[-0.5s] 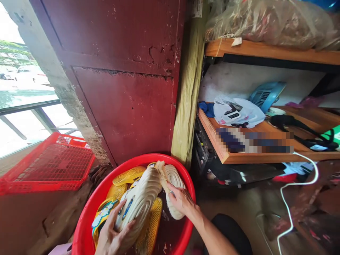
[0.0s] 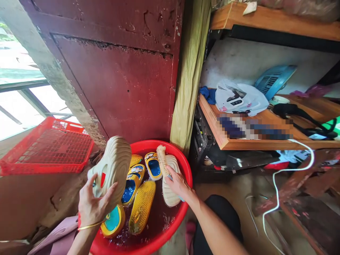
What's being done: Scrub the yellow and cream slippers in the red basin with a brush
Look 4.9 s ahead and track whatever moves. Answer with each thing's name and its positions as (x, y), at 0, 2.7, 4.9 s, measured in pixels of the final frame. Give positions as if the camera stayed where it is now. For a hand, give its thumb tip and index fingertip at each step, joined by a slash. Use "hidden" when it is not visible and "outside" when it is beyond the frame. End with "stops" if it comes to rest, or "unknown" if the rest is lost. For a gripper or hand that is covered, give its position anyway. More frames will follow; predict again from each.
scrub brush with blue handle: (165, 166) (161, 172) (159, 176)
cream slipper: (110, 174) (126, 171) (126, 171)
yellow slipper with green charm: (142, 207) (147, 193) (141, 207)
left hand: (116, 181)/(97, 172) (146, 205)/(148, 190) (145, 204)/(145, 191)
right hand: (167, 178)/(166, 165) (167, 185)/(164, 173) (166, 188)/(161, 175)

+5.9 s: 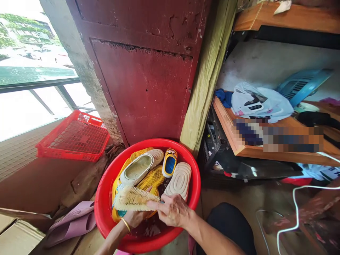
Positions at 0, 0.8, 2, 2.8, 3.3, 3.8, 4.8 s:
scrub brush with blue handle: (142, 201) (163, 192) (161, 194) (162, 195) (164, 198) hidden (162, 202)
yellow slipper with green charm: (151, 200) (152, 207) (149, 197) (148, 203) (145, 200) (141, 208) (147, 197)
left hand: (153, 210)/(158, 197) (154, 216)/(156, 194) (152, 200)/(153, 199) (152, 205)/(153, 192) (140, 196)/(146, 186) (135, 204)/(142, 194) (150, 200)/(146, 188)
right hand: (163, 209)/(152, 200) (171, 207)/(163, 195) (170, 206)/(161, 196) (169, 208)/(161, 196) (168, 207)/(162, 193) unknown

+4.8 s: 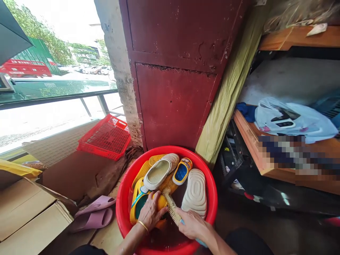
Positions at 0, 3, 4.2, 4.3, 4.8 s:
scrub brush with blue handle: (175, 212) (185, 176) (183, 186) stops
yellow slipper with green charm: (161, 203) hidden (168, 217) stops
right hand: (182, 226)/(175, 214) (189, 190)/(186, 179) (185, 199)/(185, 186) (183, 201)/(186, 186) (183, 204)/(184, 187)

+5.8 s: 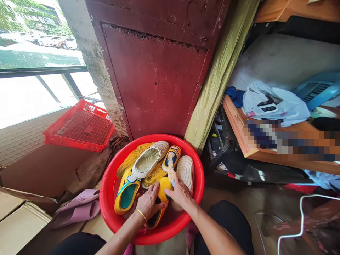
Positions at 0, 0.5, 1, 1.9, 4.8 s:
left hand: (165, 203)/(159, 183) (162, 188)/(161, 192) (163, 193)/(157, 189) (164, 188)/(159, 192) (155, 215)/(166, 201)
right hand: (168, 191)/(174, 171) (170, 188)/(175, 171) (169, 187)/(174, 171) (167, 186)/(173, 170) (171, 182)/(175, 168)

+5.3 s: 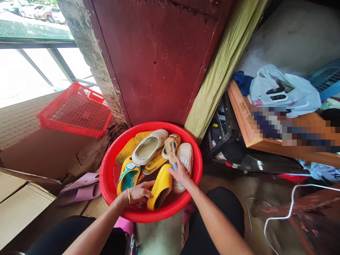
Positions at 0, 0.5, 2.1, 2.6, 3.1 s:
scrub brush with blue handle: (173, 157) (171, 159) (165, 172) (156, 174) (160, 179)
yellow slipper with green charm: (160, 187) (159, 186) (150, 156) (146, 154) (142, 153)
right hand: (169, 169)/(174, 156) (169, 171)/(172, 157) (159, 169)/(153, 163) (158, 175)/(152, 165) (159, 178)/(150, 170)

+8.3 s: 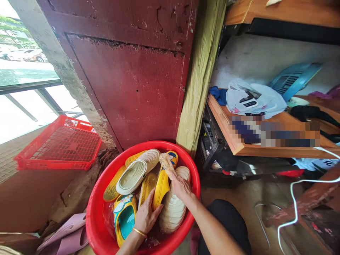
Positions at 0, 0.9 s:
scrub brush with blue handle: (169, 169) (165, 175)
right hand: (173, 182)/(169, 172) (170, 189)/(167, 177)

